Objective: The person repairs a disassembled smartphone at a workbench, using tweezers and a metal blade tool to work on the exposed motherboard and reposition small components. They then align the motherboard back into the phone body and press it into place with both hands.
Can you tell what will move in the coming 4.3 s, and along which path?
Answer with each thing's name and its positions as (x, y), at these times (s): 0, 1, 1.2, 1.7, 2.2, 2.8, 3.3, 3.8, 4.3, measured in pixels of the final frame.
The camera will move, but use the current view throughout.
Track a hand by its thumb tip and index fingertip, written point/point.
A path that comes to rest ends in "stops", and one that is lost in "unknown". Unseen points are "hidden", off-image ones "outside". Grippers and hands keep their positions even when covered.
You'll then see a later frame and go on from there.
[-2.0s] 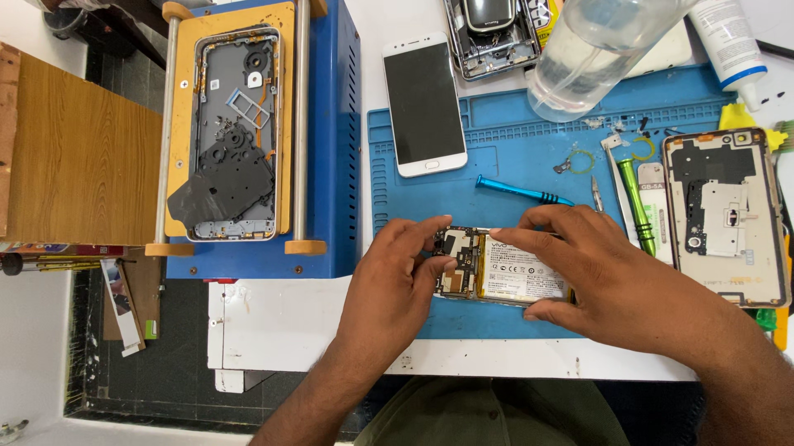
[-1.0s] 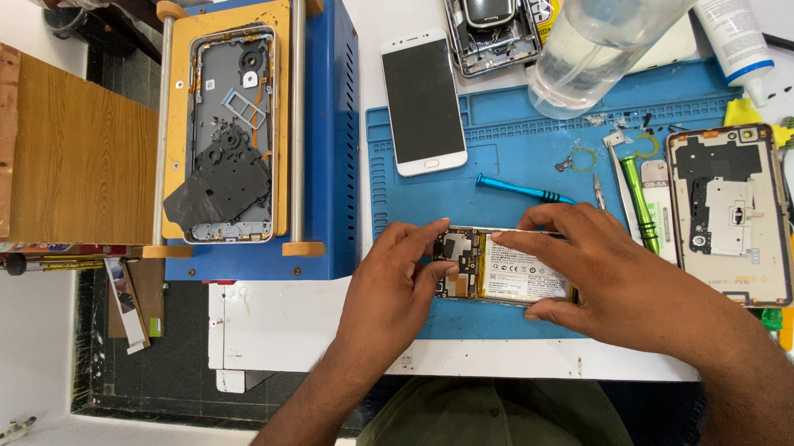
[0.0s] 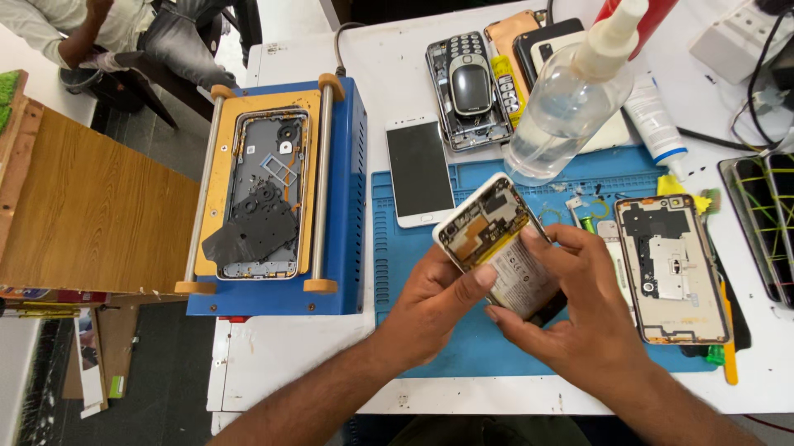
opened white smartphone with exposed battery and motherboard: (506, 253) (499, 290) (501, 291) (495, 286) (495, 286) (492, 290) (500, 289) (502, 278) (508, 292)
left hand: (488, 266)/(505, 225) (501, 283)/(512, 258) (501, 283)/(509, 260) (501, 272)/(507, 252) (508, 286)/(508, 255) (506, 281)/(507, 253) (511, 295)/(510, 255) (498, 288)/(518, 246) (502, 296)/(524, 250)
right hand: (495, 319)/(525, 235) (542, 269)/(525, 214) (541, 269)/(521, 214) (533, 263)/(520, 208) (524, 261)/(514, 210) (533, 256)/(514, 208) (535, 274)/(521, 217) (533, 260)/(529, 202) (516, 262)/(534, 218)

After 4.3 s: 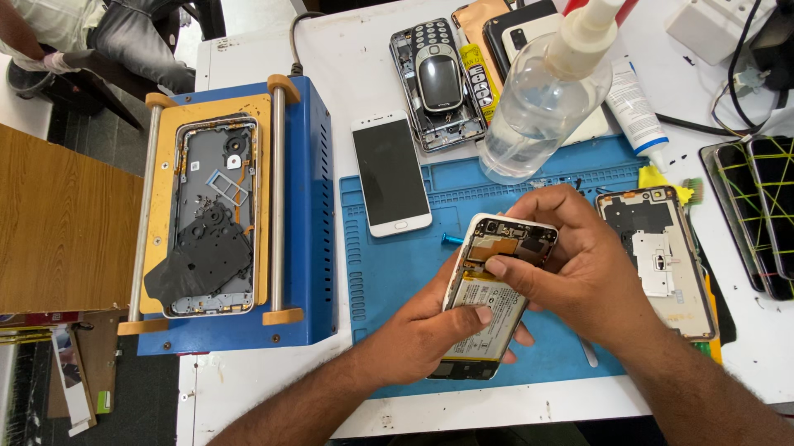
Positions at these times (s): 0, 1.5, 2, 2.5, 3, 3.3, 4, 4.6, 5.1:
opened white smartphone with exposed battery and motherboard: (490, 297) (483, 304) (481, 305) (477, 304) (473, 308) (479, 305) (481, 292) (484, 296) (483, 302)
left hand: (483, 304)/(505, 250) (482, 315)/(500, 240) (483, 315)/(499, 241) (475, 315)/(494, 251) (470, 310)/(491, 256) (477, 301)/(498, 251) (477, 305)/(501, 276) (482, 313)/(508, 272) (473, 292)/(503, 283)
right hand: (497, 265)/(513, 218) (503, 265)/(506, 239) (500, 267)/(499, 243) (493, 274)/(492, 234) (492, 267)/(485, 235) (498, 261)/(486, 230) (486, 298)/(483, 285) (487, 306)/(485, 300) (489, 291)/(489, 278)

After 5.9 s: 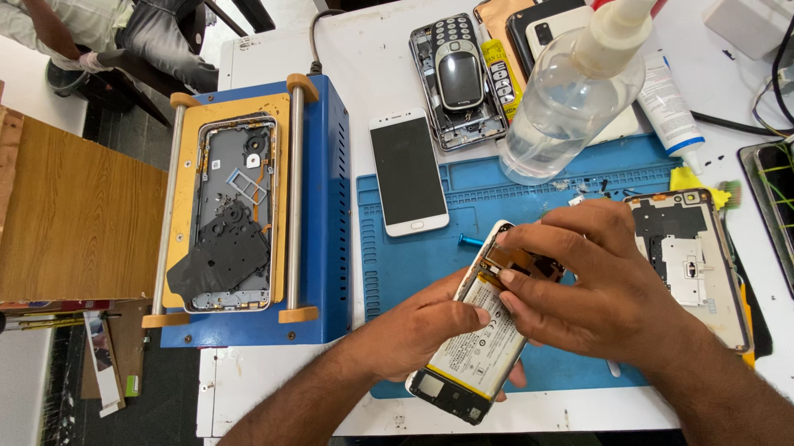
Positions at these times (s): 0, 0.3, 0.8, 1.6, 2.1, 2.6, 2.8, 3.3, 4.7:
opened white smartphone with exposed battery and motherboard: (486, 325) (494, 318) (498, 321) (493, 320) (500, 323) (499, 324) (506, 324) (509, 324) (505, 308)
left hand: (480, 302)/(512, 276) (484, 309)/(516, 271) (490, 320)/(526, 274) (492, 326)/(524, 287) (497, 316)/(530, 281) (494, 326)/(529, 280) (499, 335)/(537, 278) (504, 334)/(543, 287) (499, 321)/(520, 247)
right hand: (502, 305)/(509, 289) (507, 291)/(511, 276) (516, 279)/(497, 223) (511, 286)/(493, 235) (518, 281)/(500, 239) (510, 284)/(497, 238) (516, 284)/(505, 251) (530, 277)/(515, 256) (528, 272)/(525, 222)

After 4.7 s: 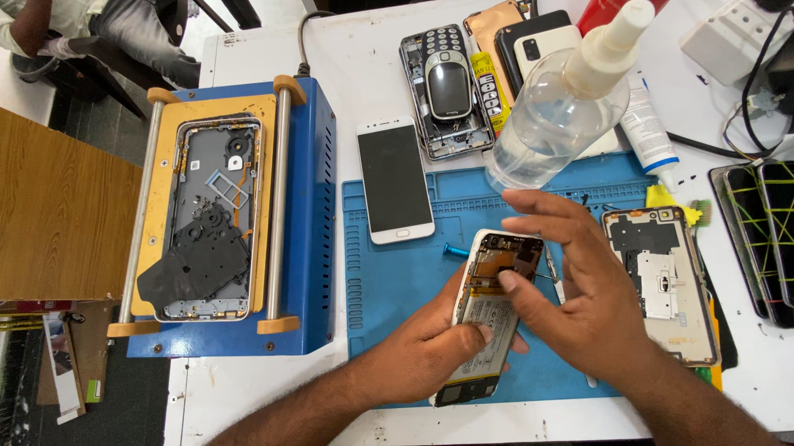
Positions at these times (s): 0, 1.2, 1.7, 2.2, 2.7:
left hand: (481, 331)/(503, 257) (475, 346)/(512, 285) (474, 343)/(511, 281) stops
right hand: (511, 284)/(510, 234) (503, 299)/(499, 245) (504, 295)/(500, 244) (511, 292)/(499, 243) (503, 292)/(499, 240)

